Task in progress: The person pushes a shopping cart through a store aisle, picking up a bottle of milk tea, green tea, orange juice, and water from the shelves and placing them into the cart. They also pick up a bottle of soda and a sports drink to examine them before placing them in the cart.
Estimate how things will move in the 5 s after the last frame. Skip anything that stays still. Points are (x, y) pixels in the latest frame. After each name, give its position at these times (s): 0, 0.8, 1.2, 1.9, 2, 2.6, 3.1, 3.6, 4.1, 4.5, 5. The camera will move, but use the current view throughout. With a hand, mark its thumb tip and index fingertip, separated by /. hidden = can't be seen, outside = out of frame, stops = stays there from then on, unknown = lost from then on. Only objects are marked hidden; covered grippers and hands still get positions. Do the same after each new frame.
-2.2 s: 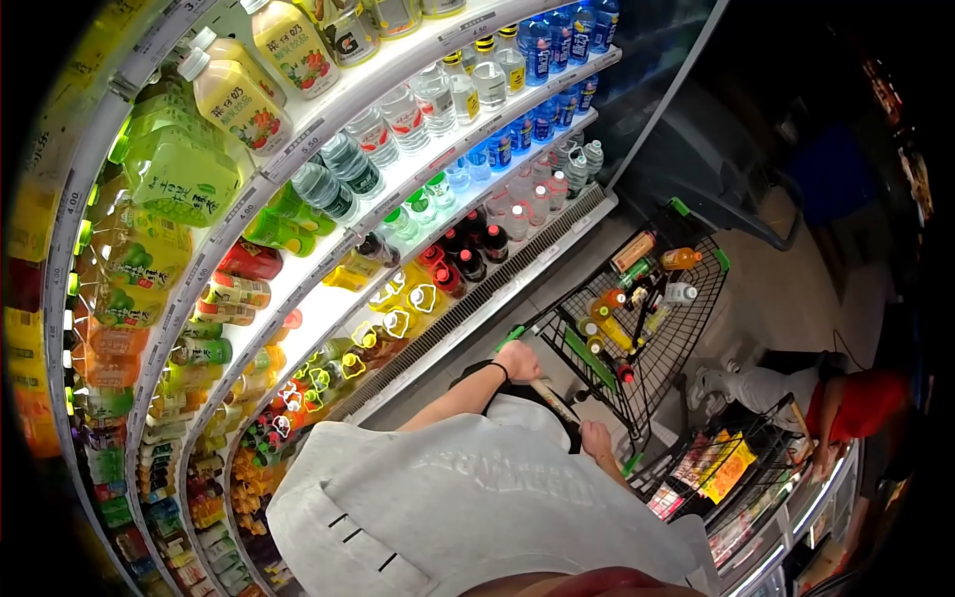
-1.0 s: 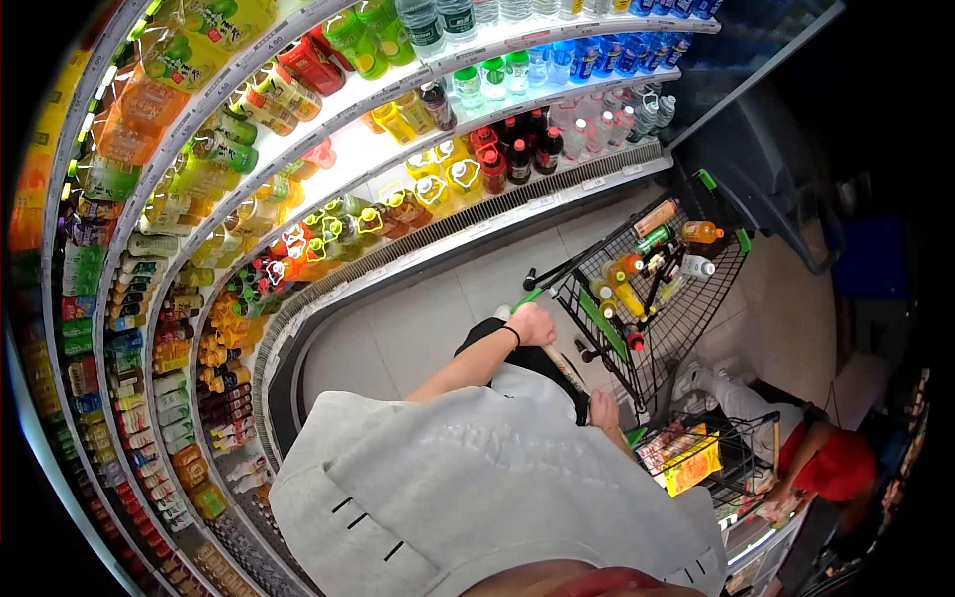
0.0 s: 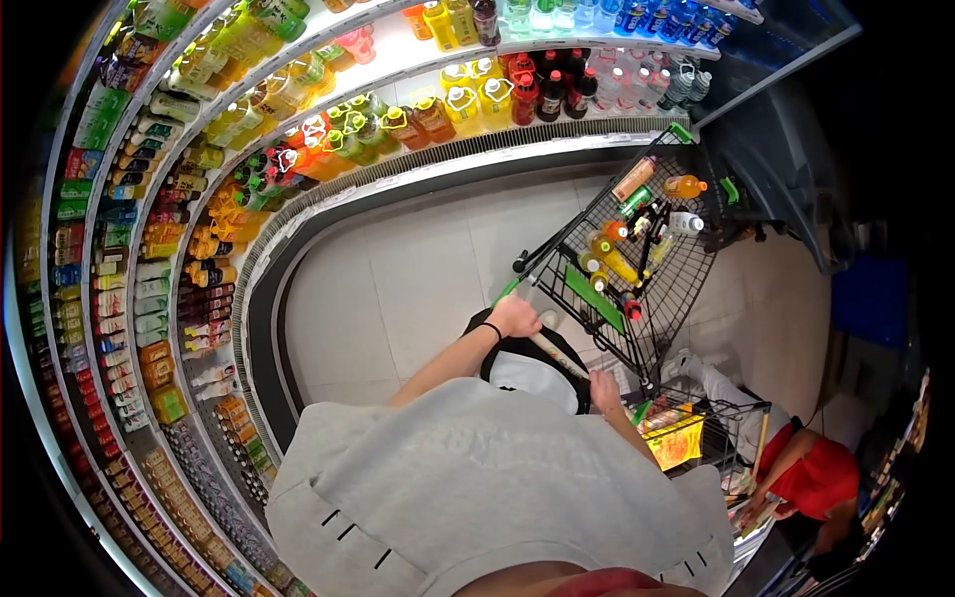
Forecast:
wire shopping cart with green trim: (630, 257) (636, 289) (603, 316) (575, 344) (567, 347) (540, 352) (543, 387) (545, 407) (582, 402) (622, 394) (623, 381)
left hand: (531, 326)/(519, 326) (534, 390)/(521, 392) (522, 415)/(509, 413) (520, 453)/(510, 455) (521, 456)/(510, 464) (533, 458)/(528, 465) (557, 480)/(553, 486) (591, 473)/(590, 477) (617, 463)/(613, 465) (648, 451)/(649, 455) (679, 421)/(670, 423)
right hand: (592, 382)/(592, 380) (603, 410)/(609, 417) (597, 427)/(604, 432) (602, 456)/(607, 451) (604, 455)/(607, 449) (611, 447)/(623, 444) (630, 453)/(643, 448) (657, 430)/(673, 419) (696, 399)/(703, 393) (728, 367)/(730, 360) (741, 322)/(746, 317)

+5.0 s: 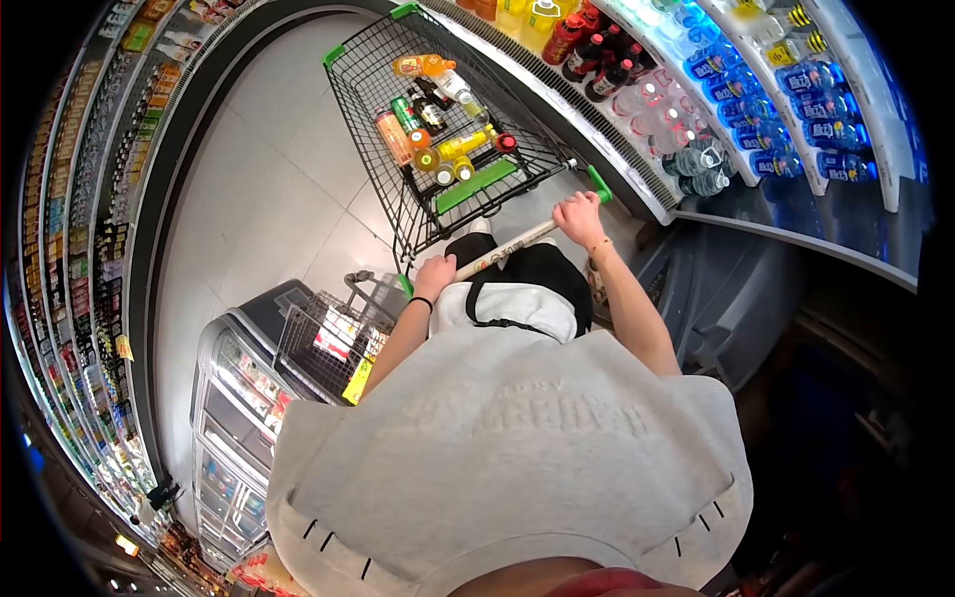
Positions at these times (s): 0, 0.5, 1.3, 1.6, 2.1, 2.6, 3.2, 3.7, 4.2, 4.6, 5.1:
wire shopping cart with green trim: (437, 134) (451, 131) (455, 126) (455, 128) (456, 123) stops
blue sports drink bottle: (807, 79) (807, 79) (807, 79) (807, 79) (807, 79) (807, 79) (807, 79) (800, 72) (793, 80) (776, 81) (620, 86)
left hand: (453, 258)/(446, 266) (467, 249)/(462, 265) (506, 241)/(500, 255) (523, 251)/(517, 252) (523, 245)/(513, 255) (534, 248)/(527, 244) (692, 111)/(686, 124) (783, 84)/(775, 70) (785, 83)/(787, 78) (749, 74)/(761, 87) (635, 136)/(643, 124)
right hand: (557, 207)/(565, 215) (577, 198)/(584, 203) (598, 185)/(606, 190) (600, 182)/(607, 188) (608, 176)/(614, 180) (619, 169)/(620, 169) (758, 143)/(750, 148) (833, 84)/(841, 85) (826, 75)/(839, 86) (825, 80)/(828, 81) (667, 19)/(652, 21)

